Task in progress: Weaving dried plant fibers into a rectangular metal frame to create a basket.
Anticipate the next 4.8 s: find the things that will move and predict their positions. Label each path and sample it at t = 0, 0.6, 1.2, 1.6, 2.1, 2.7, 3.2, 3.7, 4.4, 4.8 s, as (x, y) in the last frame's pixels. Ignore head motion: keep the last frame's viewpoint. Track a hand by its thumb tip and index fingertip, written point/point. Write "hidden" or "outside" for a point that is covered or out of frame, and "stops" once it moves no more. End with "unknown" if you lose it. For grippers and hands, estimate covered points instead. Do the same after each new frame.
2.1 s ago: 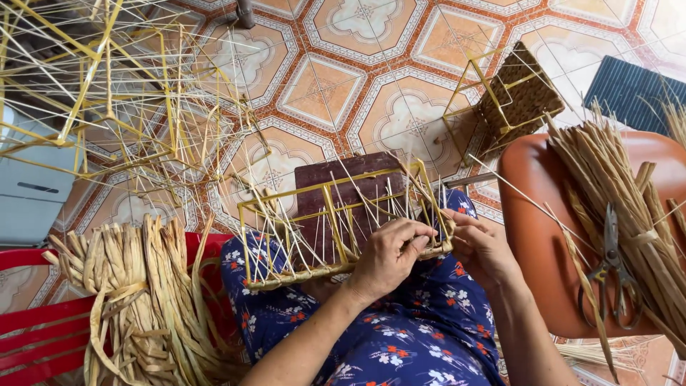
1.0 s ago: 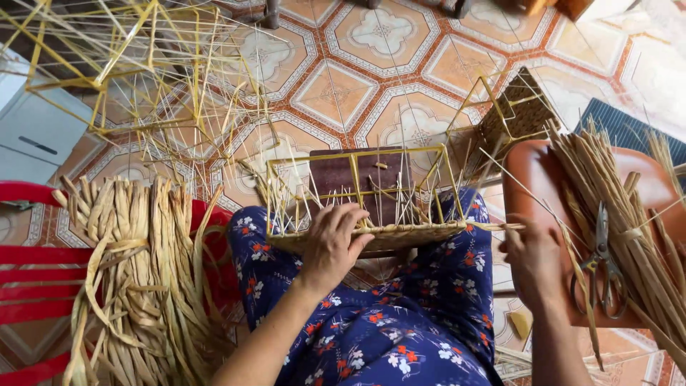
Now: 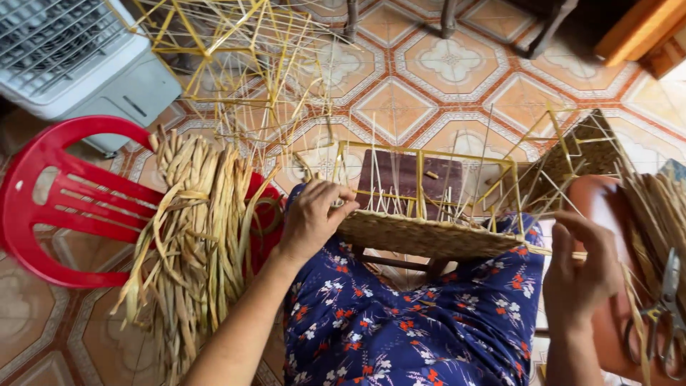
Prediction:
yellow metal basket frame with woven base: (427, 214) (422, 216) (419, 193) (412, 182) (418, 179) (408, 187) (417, 183) (418, 187) (416, 186) (407, 190)
metal scissors: (667, 306) (667, 306) (667, 306) (667, 306) (667, 306) (661, 299) outside (636, 289) (504, 287) (486, 263)
long dried fiber offcut: hidden hidden hidden hidden hidden (470, 179) (470, 179) (470, 179) (470, 179) (482, 163)
left hand: (360, 206)/(352, 191) (339, 207)/(332, 190) (352, 227)/(360, 225) (330, 186)/(332, 176) (339, 198)/(339, 192) (343, 214)/(350, 212) (344, 224)/(338, 204) (331, 207)/(329, 187) (390, 224)/(387, 219) (450, 215)/(462, 222)
right hand: (536, 233)/(544, 218) (414, 237)/(407, 221) (587, 286)/(583, 274) (642, 336)/(651, 330) (656, 357)/(666, 353) (649, 328)/(680, 320) outside outside (502, 317)/(512, 291) (482, 294)/(496, 270)

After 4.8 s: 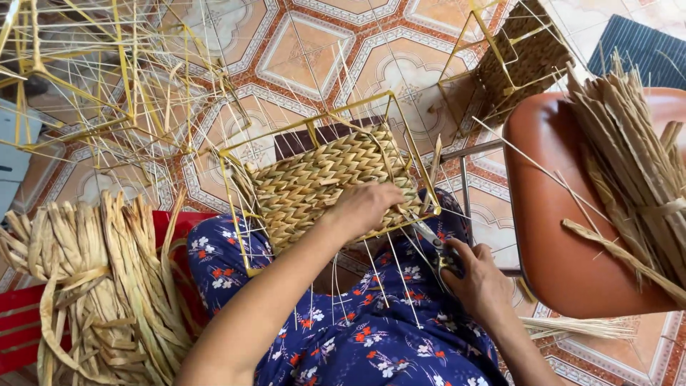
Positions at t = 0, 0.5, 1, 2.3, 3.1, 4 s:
long dried fiber offcut: (383, 153) (327, 173) stops
left hand: (385, 201)/(400, 203) (388, 199)/(399, 203) (398, 183)/(397, 185) (415, 209)/(414, 207) (411, 216)/(407, 206) (375, 177)/(375, 179)

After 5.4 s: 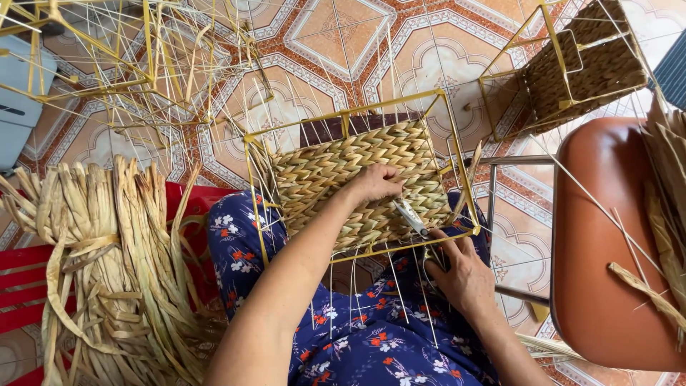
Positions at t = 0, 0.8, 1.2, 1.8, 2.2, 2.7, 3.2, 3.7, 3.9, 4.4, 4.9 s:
metal scissors: (422, 231) (443, 235) (441, 229) (441, 225) (430, 209) (421, 184) (420, 178) (417, 186) (419, 178) (412, 170) (414, 168)
left hand: (399, 194)/(397, 191) (410, 196)/(407, 193) (417, 192)/(413, 189) (421, 190)/(415, 189) (401, 159)/(394, 160) (389, 160)/(402, 142) (387, 160)/(407, 145) (391, 151)/(399, 144) (395, 132)/(390, 131) (395, 128)/(393, 133) (397, 130)/(396, 134)
right hand: (427, 266)/(432, 230) (448, 271)/(460, 238) (442, 262)/(455, 231) (438, 258)/(453, 225) (428, 240)/(441, 213) (416, 211)/(429, 188) (417, 209)/(428, 182) (413, 212)/(426, 186) (411, 206)/(430, 178) (403, 198)/(421, 169) (406, 194)/(424, 168)

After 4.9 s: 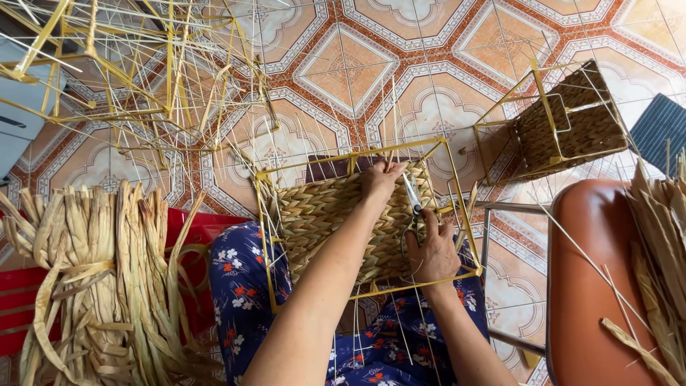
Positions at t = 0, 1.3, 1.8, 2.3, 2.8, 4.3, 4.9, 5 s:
metal scissors: (417, 209) (393, 249) (387, 244) (417, 265) (422, 254) (395, 254) (403, 262) (414, 268)
long dried fiber offcut: hidden hidden hidden hidden hidden (350, 236) (341, 215) (309, 227)
left hand: (400, 168)/(399, 172) (358, 213)/(349, 212) (364, 207)/(355, 209) (359, 200)/(356, 197) (381, 206)/(382, 206) (371, 226)/(363, 222) (348, 197)/(341, 204) (303, 184)/(307, 190)
right hand: (408, 234)/(426, 210) (403, 284)/(407, 250) (393, 274)/(397, 241) (421, 296)/(429, 264) (424, 286)/(432, 254) (407, 286)/(406, 251) (411, 286)/(412, 256) (423, 296)/(425, 266)

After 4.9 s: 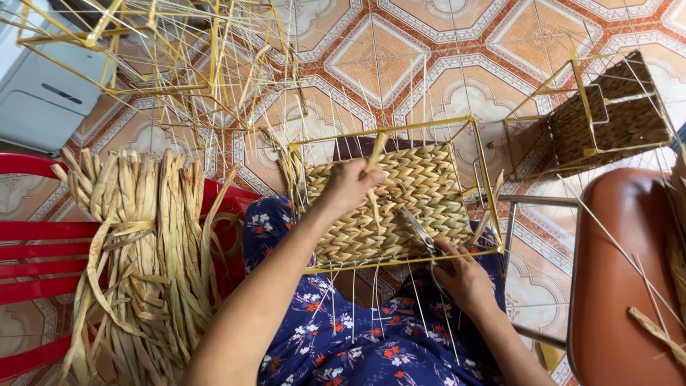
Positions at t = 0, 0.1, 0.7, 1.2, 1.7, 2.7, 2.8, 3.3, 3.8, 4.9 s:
yellow metal basket frame with woven base: (390, 202) (390, 202) (390, 202) (395, 215) (414, 268) (400, 272) (402, 268) (402, 266) (392, 270) (397, 264)
metal scissors: (429, 244) (439, 251) (495, 312) (483, 291) (460, 300) (395, 262) (392, 260) (383, 252) (407, 273) (436, 275)
long dried fiber offcut: (372, 193) (342, 198) (288, 290) hidden hidden hidden hidden hidden hidden hidden
left hand: (379, 176)/(372, 183) (339, 156)/(342, 164) (315, 213)/(288, 187) (309, 230)/(301, 193) (294, 301)/(293, 262) (323, 242)/(331, 227) (329, 234)/(335, 220) (326, 216)/(331, 212) (314, 230)/(319, 225) (401, 204)/(401, 204)
right hand: (435, 269)/(439, 239) (446, 279)/(450, 250) (496, 333)/(500, 304) (477, 299)/(487, 269) (470, 335)/(472, 292) (409, 307)/(407, 252) (408, 305)/(406, 250) (397, 293)/(394, 237) (419, 319)/(416, 264) (441, 315)/(452, 272)

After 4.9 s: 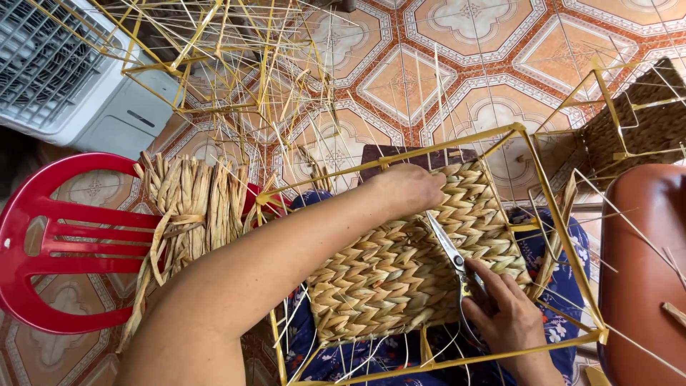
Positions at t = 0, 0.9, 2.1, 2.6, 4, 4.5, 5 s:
metal scissors: (458, 263) (459, 261) (454, 257) (444, 286) (405, 288) (459, 295) (450, 289)
left hand: (424, 198)/(423, 198) (428, 196)/(432, 193) (431, 214)/(430, 212) (380, 225)/(378, 222) (359, 259)/(354, 246) (399, 256)/(395, 244) (400, 248)/(398, 244)
right hand: (463, 301)/(473, 259) (461, 300)/(472, 258) (465, 295)/(467, 248) (460, 326)/(454, 272) (425, 329)/(408, 281) (482, 344)/(473, 288) (466, 335)/(457, 278)

